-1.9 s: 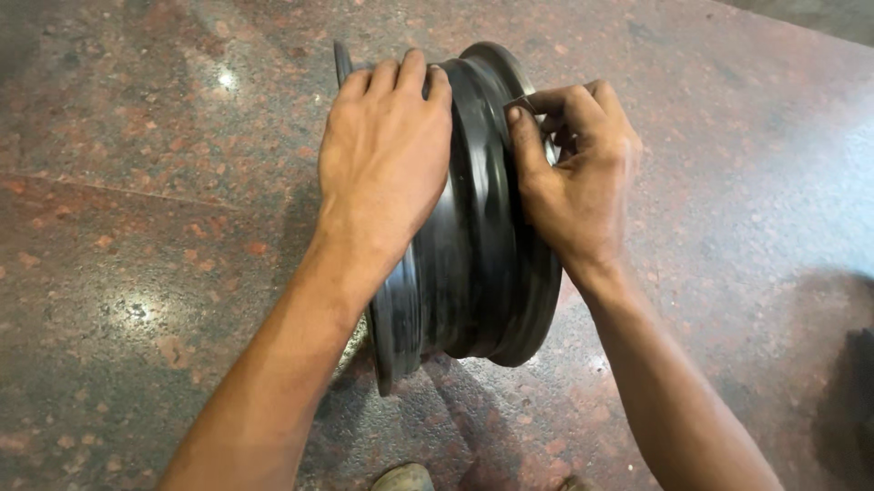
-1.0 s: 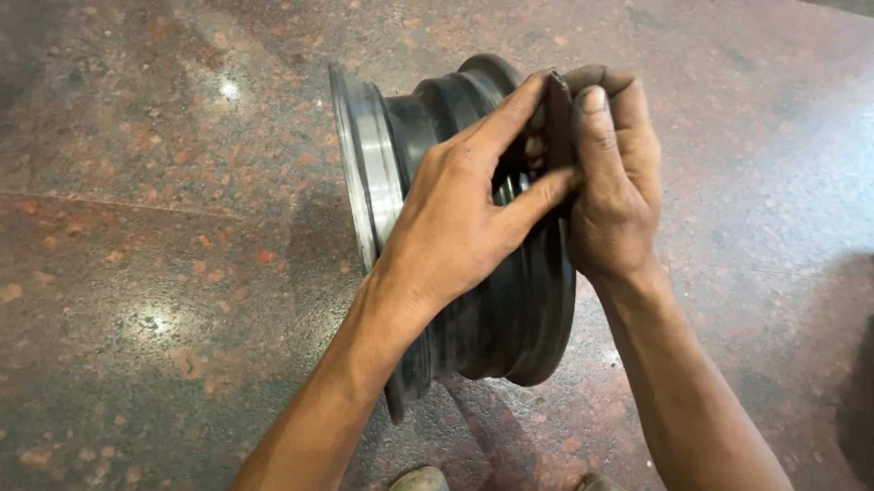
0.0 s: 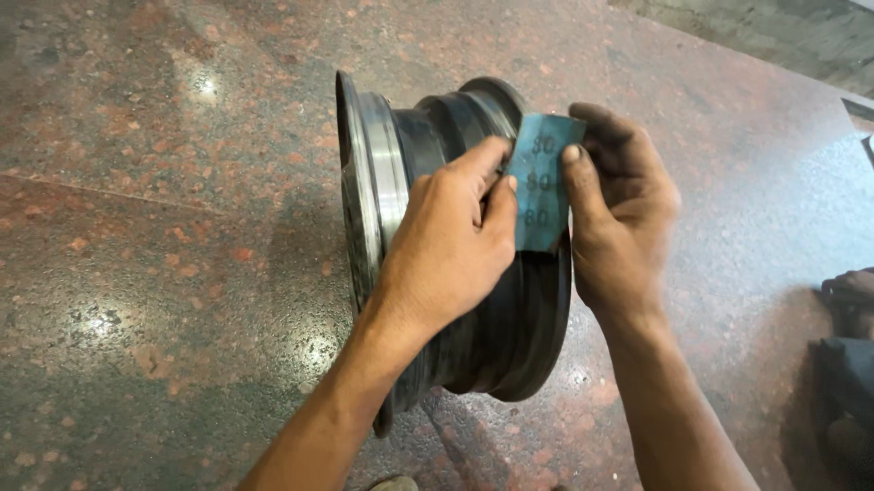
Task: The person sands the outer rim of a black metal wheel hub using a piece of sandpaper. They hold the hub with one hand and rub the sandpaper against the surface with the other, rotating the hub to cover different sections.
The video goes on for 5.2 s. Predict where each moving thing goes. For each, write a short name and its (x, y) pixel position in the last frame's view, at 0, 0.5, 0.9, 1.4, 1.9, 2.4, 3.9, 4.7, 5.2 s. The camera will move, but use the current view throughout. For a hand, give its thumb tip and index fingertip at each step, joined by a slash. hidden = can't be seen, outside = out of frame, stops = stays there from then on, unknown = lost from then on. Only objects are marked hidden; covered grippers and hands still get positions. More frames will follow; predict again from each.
blue-backed brown sandpaper piece: (542, 181) (547, 157) (529, 166) (515, 180) (517, 176) (511, 193) (541, 209) (530, 198) (533, 202)
left hand: (513, 179)/(512, 178) (521, 168)/(522, 172) (553, 167)/(521, 170) (532, 163)/(517, 184) (525, 170)/(519, 186) (526, 173)/(532, 167) (518, 164)/(539, 147) (537, 175)/(545, 180) (523, 180)/(540, 171)
right hand: (567, 151)/(574, 115) (560, 163)/(573, 134) (548, 178)/(567, 161) (564, 196)/(562, 167) (527, 217)/(535, 185) (534, 218)/(536, 202) (578, 216)/(572, 205) (561, 221)/(565, 203) (552, 233)/(562, 196)

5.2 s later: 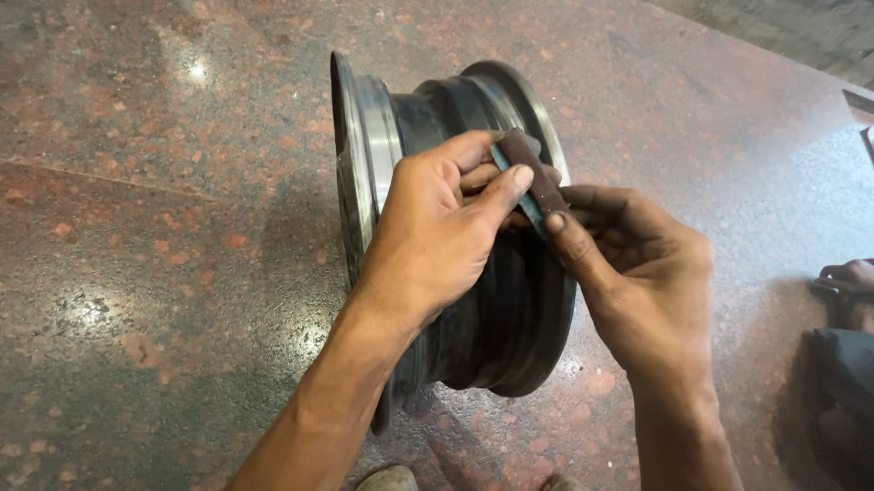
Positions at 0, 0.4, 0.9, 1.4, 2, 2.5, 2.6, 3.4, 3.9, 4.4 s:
blue-backed brown sandpaper piece: (537, 191) (532, 187) (529, 185) (557, 185) (572, 200) (582, 188) (556, 191) (506, 116) (497, 115) (531, 189)
left hand: (527, 168)/(544, 160) (534, 168)/(541, 169) (529, 172)/(543, 148) (547, 176)/(551, 144) (545, 176)/(553, 160) (517, 163)/(520, 151) (490, 148)/(496, 121) (437, 179)/(407, 138) (440, 161)/(422, 125) (436, 164)/(421, 128)
right hand: (555, 223)/(566, 186) (548, 222)/(557, 205) (542, 222)/(549, 200) (566, 208)/(564, 187) (573, 216)/(581, 188) (573, 196)/(577, 190) (558, 204)/(565, 196) (508, 126)/(528, 125) (494, 122)/(514, 122) (519, 183)/(534, 187)

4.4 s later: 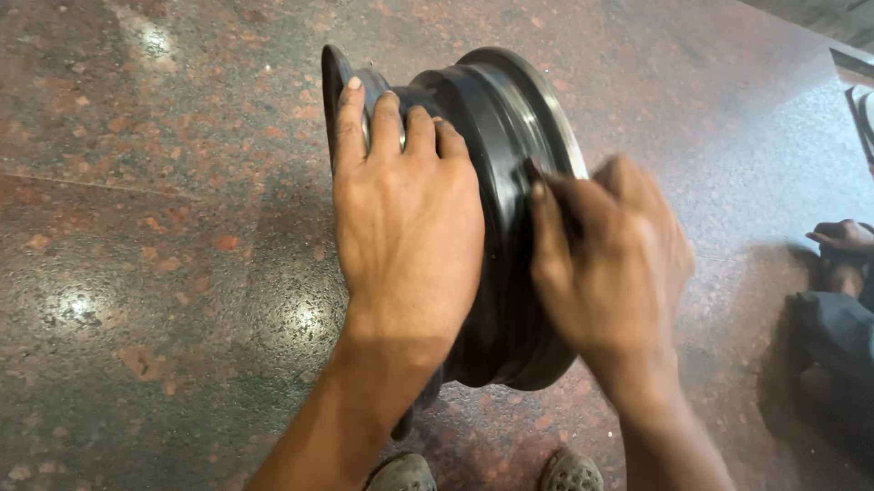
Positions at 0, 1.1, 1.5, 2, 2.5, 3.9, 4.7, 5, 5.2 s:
blue-backed brown sandpaper piece: (549, 188) (545, 160) (546, 166) (556, 195) (539, 141) (533, 201) (543, 201) (525, 151) (545, 181)
left hand: (447, 162)/(428, 120) (445, 181)/(438, 151) (448, 184)/(440, 154) (451, 196)/(446, 155) (447, 171)/(441, 142) (444, 180)/(435, 147) (435, 157)/(435, 156) (451, 167)/(437, 151) (449, 146)/(442, 149)
right hand: (537, 182)/(552, 185) (533, 164)/(549, 170) (535, 170)/(554, 182) (552, 191)/(567, 204) (528, 142)/(544, 155) (488, 240)/(543, 160) (501, 229)/(548, 163) (488, 195)/(532, 131) (498, 223)/(555, 154)

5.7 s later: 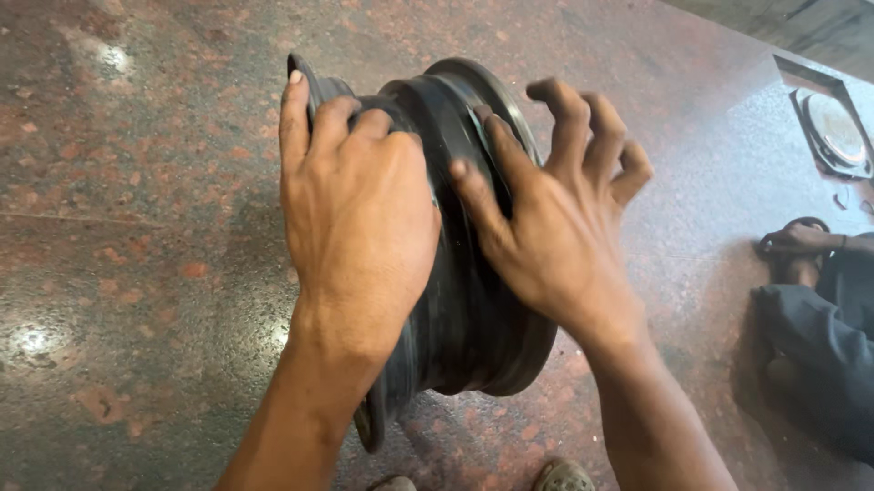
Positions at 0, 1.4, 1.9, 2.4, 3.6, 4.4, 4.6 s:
blue-backed brown sandpaper piece: (490, 147) (505, 182) (481, 127) (502, 158) (507, 182) (514, 160) (482, 118)
right hand: (460, 194)/(497, 138) (467, 214)/(512, 152) (444, 152)/(483, 103) (465, 201)/(501, 122) (492, 199)/(496, 150) (506, 159)/(508, 134) (488, 135)/(490, 116)

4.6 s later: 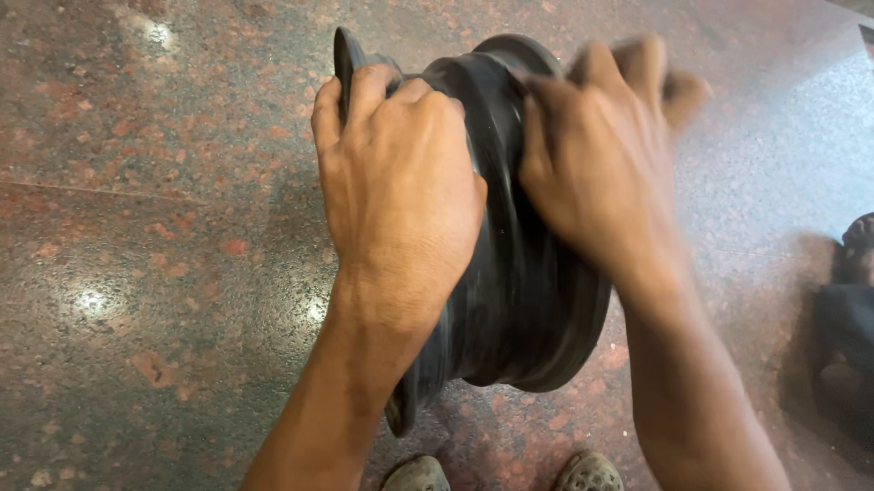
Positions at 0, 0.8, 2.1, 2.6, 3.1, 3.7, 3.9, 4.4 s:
black metal wheel hub: (475, 221) (482, 208) (482, 195) (487, 197) (480, 196) (486, 199) (479, 207) (475, 193)
blue-backed brown sandpaper piece: (527, 95) (540, 97) (571, 180) (567, 141) (569, 164) (570, 191) (543, 109) (561, 166)
left hand: (455, 164)/(444, 149) (454, 119)/(442, 96) (428, 133)/(446, 92) (439, 113)/(456, 81) (452, 100)/(455, 76) (427, 95)/(439, 81) (433, 98)/(441, 85) (425, 90)/(433, 83)
right hand: (533, 113)/(536, 94) (523, 122)/(538, 85) (503, 214)/(565, 143) (505, 175)/(559, 127) (505, 135)/(556, 87) (514, 224)/(570, 161) (500, 151)/(546, 96) (507, 205)/(560, 135)

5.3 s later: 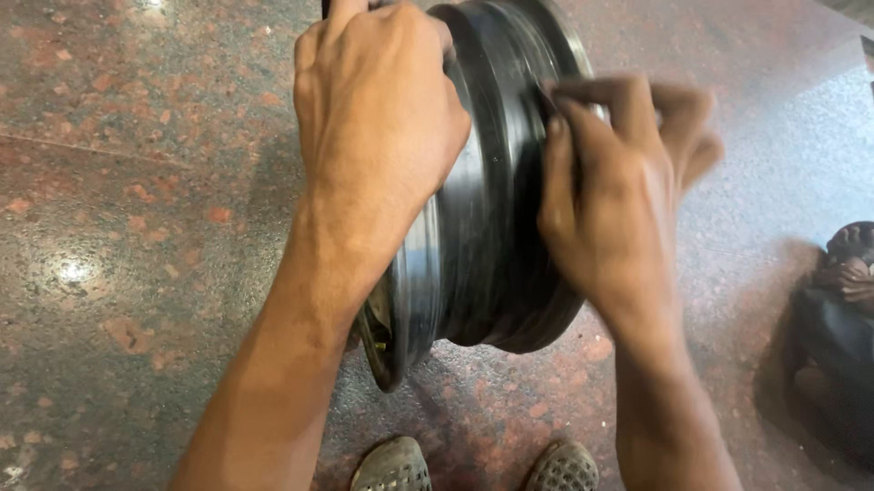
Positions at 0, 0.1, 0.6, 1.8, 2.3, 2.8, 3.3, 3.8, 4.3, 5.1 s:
blue-backed brown sandpaper piece: (557, 116) (531, 55) (529, 69) (537, 86) (529, 72) (500, 31) (500, 33) (530, 100) (543, 147) (557, 169)
left hand: (421, 76)/(436, 65) (420, 79)/(435, 69) (424, 94)/(439, 83) (418, 94)/(433, 77) (423, 107)/(435, 75) (423, 112)/(432, 82) (421, 118)/(429, 96) (414, 94)/(424, 77) stops
right hand: (555, 120)/(546, 108) (550, 85)/(540, 79) (543, 98)/(539, 88) (542, 89)/(536, 82) (530, 65)/(534, 63) (515, 36)/(516, 35) (520, 48)/(518, 35) (510, 135)/(532, 87) (500, 184)/(545, 108) (539, 179)/(566, 147)

